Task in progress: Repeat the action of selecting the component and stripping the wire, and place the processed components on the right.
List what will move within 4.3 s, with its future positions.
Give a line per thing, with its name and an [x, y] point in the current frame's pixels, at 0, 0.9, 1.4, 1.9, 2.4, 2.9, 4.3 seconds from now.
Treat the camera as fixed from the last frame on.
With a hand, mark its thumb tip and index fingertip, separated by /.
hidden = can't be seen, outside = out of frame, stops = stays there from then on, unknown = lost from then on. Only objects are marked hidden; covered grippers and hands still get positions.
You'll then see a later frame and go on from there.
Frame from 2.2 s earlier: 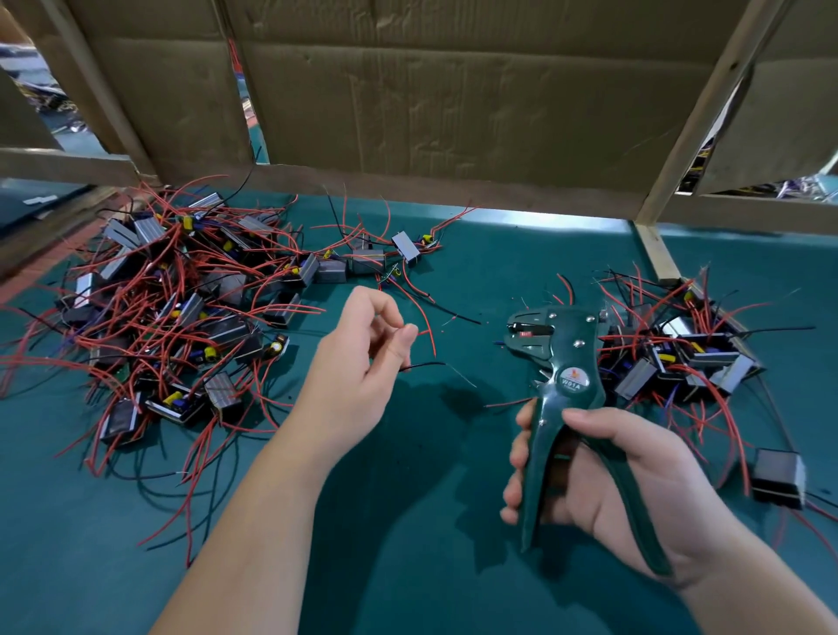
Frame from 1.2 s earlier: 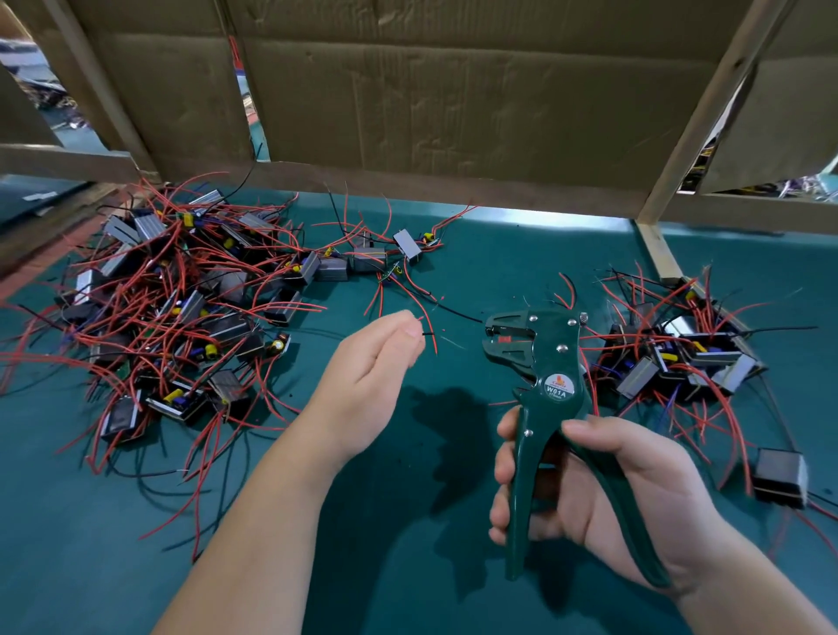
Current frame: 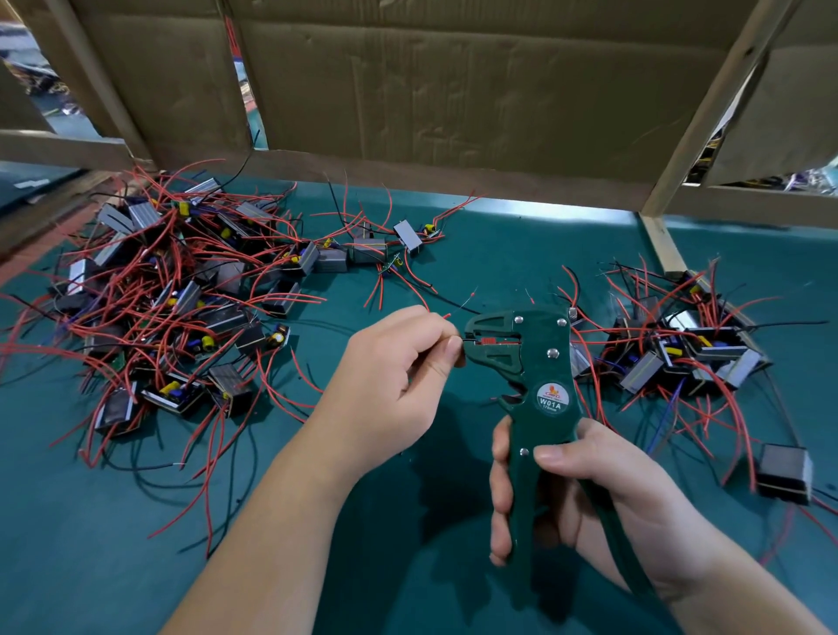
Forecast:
green wire stripper: [547, 408] [558, 395] [577, 383] [571, 375] [600, 362] [579, 377] [687, 333]
grey module with red and black wires: [458, 340] [457, 349] [442, 327] [458, 382] [476, 381] [483, 358] [574, 357]
left hand: [451, 335]/[451, 362] [441, 345]/[444, 371] [420, 326]/[426, 349] [487, 372]/[485, 399] [470, 370]/[483, 414] [473, 356]/[487, 384] [318, 332]/[316, 297]
right hand: [530, 467]/[487, 450] [535, 411]/[520, 445] [582, 446]/[513, 428] [540, 435]/[480, 360] [593, 414]/[505, 343] [564, 430]/[479, 361] [661, 359]/[604, 307]

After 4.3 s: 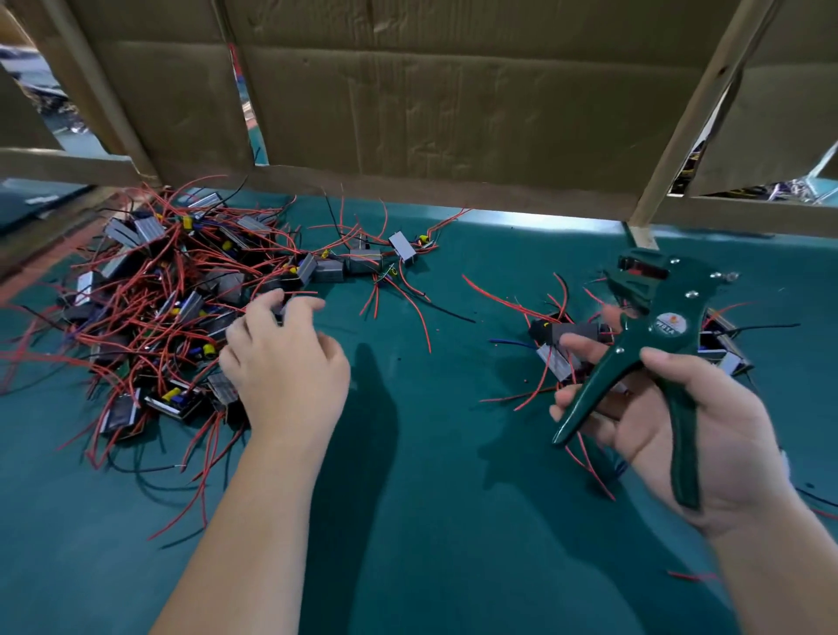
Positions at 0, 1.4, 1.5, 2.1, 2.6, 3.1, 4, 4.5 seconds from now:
green wire stripper: [661, 335] [613, 343] [612, 344] [604, 347] [604, 347] [596, 352] stops
grey module with red and black wires: hidden hidden hidden [345, 257] [391, 290] [411, 307] [423, 273] [423, 273]
ribbed grey module with wires: [221, 388] [221, 388] [221, 388] [221, 388] [221, 388] [221, 388] [261, 348] [281, 328]
left hand: [315, 339]/[313, 306] [255, 311]/[260, 288] [265, 318]/[257, 336] [370, 282]/[338, 207] [380, 294]/[397, 255] [407, 322]/[412, 271] [298, 311]/[281, 271] [300, 359]/[279, 319]
right hand: [637, 361]/[585, 312] [566, 375]/[565, 363] [566, 375]/[565, 363] [566, 389]/[536, 342] [589, 377]/[538, 327] stops

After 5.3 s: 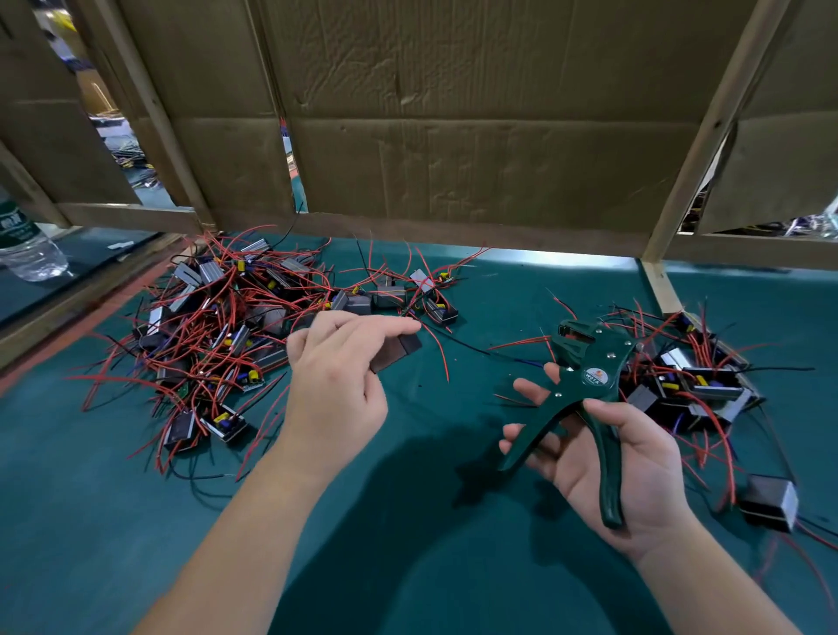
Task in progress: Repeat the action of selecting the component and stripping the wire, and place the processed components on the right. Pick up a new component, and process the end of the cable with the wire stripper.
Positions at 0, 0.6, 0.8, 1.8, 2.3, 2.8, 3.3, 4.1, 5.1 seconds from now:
green wire stripper: [589, 385] [588, 383] [588, 379] [574, 382] [560, 400] [554, 409] [548, 420] [584, 397] [530, 417]
ribbed grey module with wires: [394, 350] [433, 318] [425, 379] [471, 429] [438, 400] [465, 394] [459, 405] [444, 407] [446, 356]
left hand: [354, 381]/[413, 324] [411, 313]/[406, 297] [419, 322]/[440, 339] [496, 386]/[496, 396] [435, 342]/[448, 348] [472, 348]/[474, 371] [472, 361]/[468, 381] [442, 364]/[449, 361] [434, 347]/[444, 378]
right hand: [583, 407]/[541, 367] [586, 403]/[535, 365] [591, 407]/[532, 362] [584, 416]/[496, 377] [562, 434]/[484, 397] unknown

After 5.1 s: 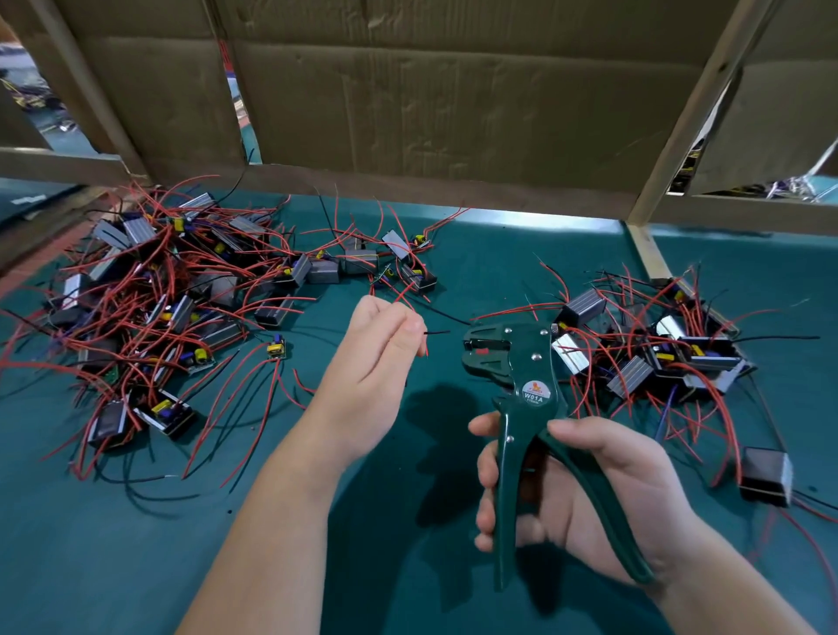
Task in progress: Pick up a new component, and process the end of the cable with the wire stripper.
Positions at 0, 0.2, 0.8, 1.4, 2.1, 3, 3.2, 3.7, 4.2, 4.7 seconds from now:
green wire stripper: [532, 402] [532, 405] [541, 412] [542, 415] [536, 430] [600, 371] [557, 384] [554, 381] [585, 370] [584, 369]
ribbed grey module with wires: [433, 333] [450, 333] [460, 341] [459, 347] [446, 365] [443, 366] [457, 363] [476, 383] [485, 374] [503, 379]
left hand: [415, 319]/[427, 356] [436, 326]/[444, 352] [450, 335]/[450, 361] [455, 344]/[450, 373] [437, 364]/[422, 402] [434, 358]/[434, 370] [448, 357]/[444, 373] [466, 363]/[467, 369] [471, 363]/[470, 382] [490, 369]/[480, 392]
right hand: [554, 446]/[460, 435] [539, 442]/[454, 436] [535, 463]/[482, 452] [551, 461]/[485, 455] [529, 477]/[487, 480] [589, 402]/[539, 400] [548, 439]/[476, 395] [543, 424]/[469, 364] [564, 412]/[495, 345] [556, 419]/[495, 348]

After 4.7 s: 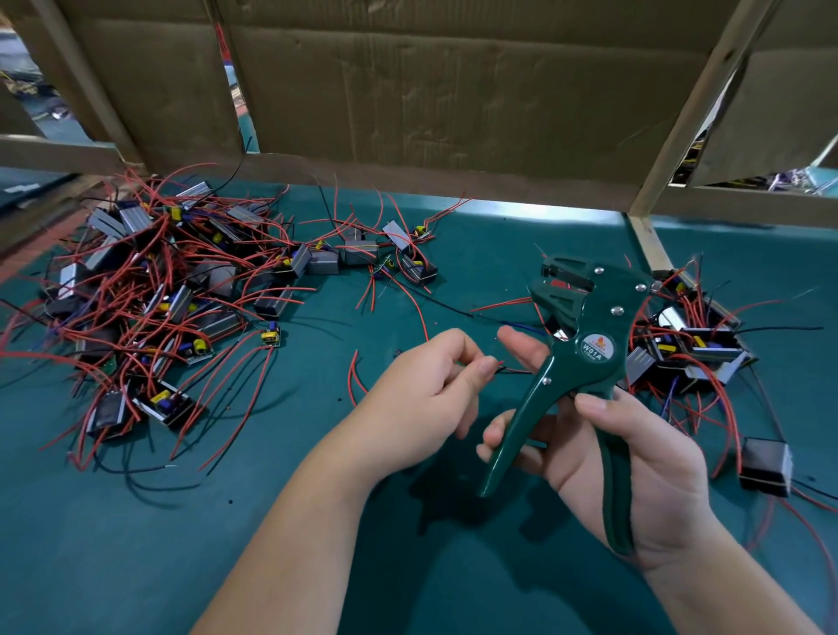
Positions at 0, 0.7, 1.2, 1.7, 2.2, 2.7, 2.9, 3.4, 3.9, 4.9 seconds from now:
green wire stripper: [588, 359] [562, 372] [567, 367] [535, 380] [637, 330] [676, 309] [572, 347] [623, 337] [597, 342] [580, 350]
ribbed grey module with wires: [505, 369] [456, 391] [493, 369] [512, 486] [581, 426] [604, 392] hidden hidden hidden hidden
small yellow and blue circuit board with wires: [271, 336] [271, 336] [271, 336] [271, 336] [271, 336] [271, 336] [271, 336] [272, 336] [374, 289] [368, 223]
left hand: [492, 359]/[482, 383] [484, 328]/[499, 294] [462, 329]/[466, 325] [424, 340]/[415, 358] [369, 299]/[338, 346] [372, 318]/[369, 341] [353, 309]/[363, 333] [276, 346]/[240, 313] [353, 302]/[364, 282] [195, 247]/[194, 212]
right hand: [560, 408]/[498, 338] [570, 417]/[473, 376] [575, 420]/[486, 374] [512, 452]/[458, 404] [600, 387]/[538, 332] [628, 347]/[576, 292] [545, 382]/[520, 348] [575, 357]/[592, 353] [570, 376]/[533, 346] [551, 392]/[515, 350]

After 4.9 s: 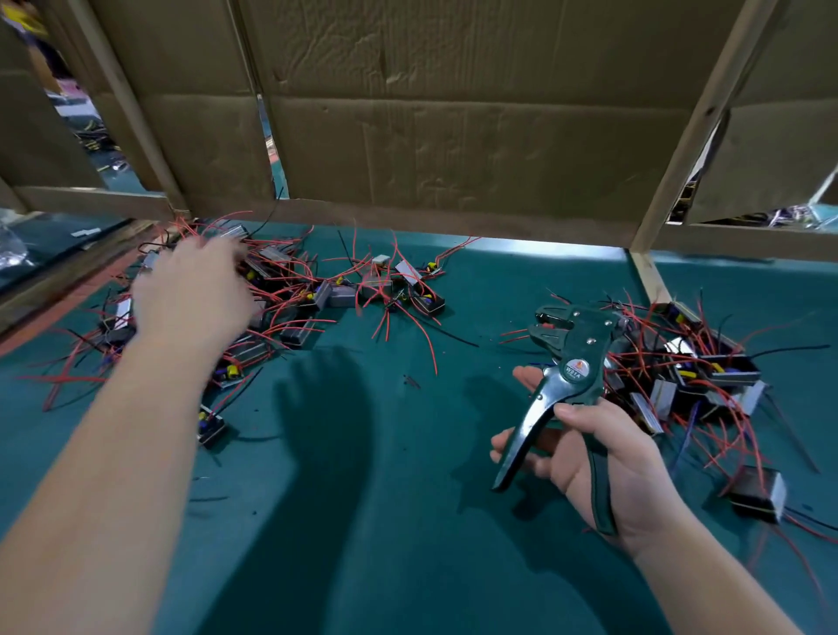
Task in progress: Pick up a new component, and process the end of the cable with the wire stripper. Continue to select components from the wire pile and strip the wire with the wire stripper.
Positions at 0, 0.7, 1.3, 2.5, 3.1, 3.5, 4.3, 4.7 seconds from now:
green wire stripper: [572, 378] [610, 377] [609, 378] [590, 379] [611, 373] [598, 378] hidden hidden
grey module with red and black wires: hidden [273, 276] [412, 281] [521, 398] [517, 352] [473, 343] hidden hidden
left hand: [234, 285]/[234, 255] [262, 236]/[264, 251] [378, 270]/[385, 274] [520, 372]/[512, 325] [501, 352]/[519, 356] [463, 340]/[458, 362] unknown
right hand: [545, 417]/[515, 378] [585, 398]/[564, 378] [600, 401]/[557, 369] [604, 416]/[507, 362] [622, 409]/[527, 354] [587, 411]/[521, 366] unknown

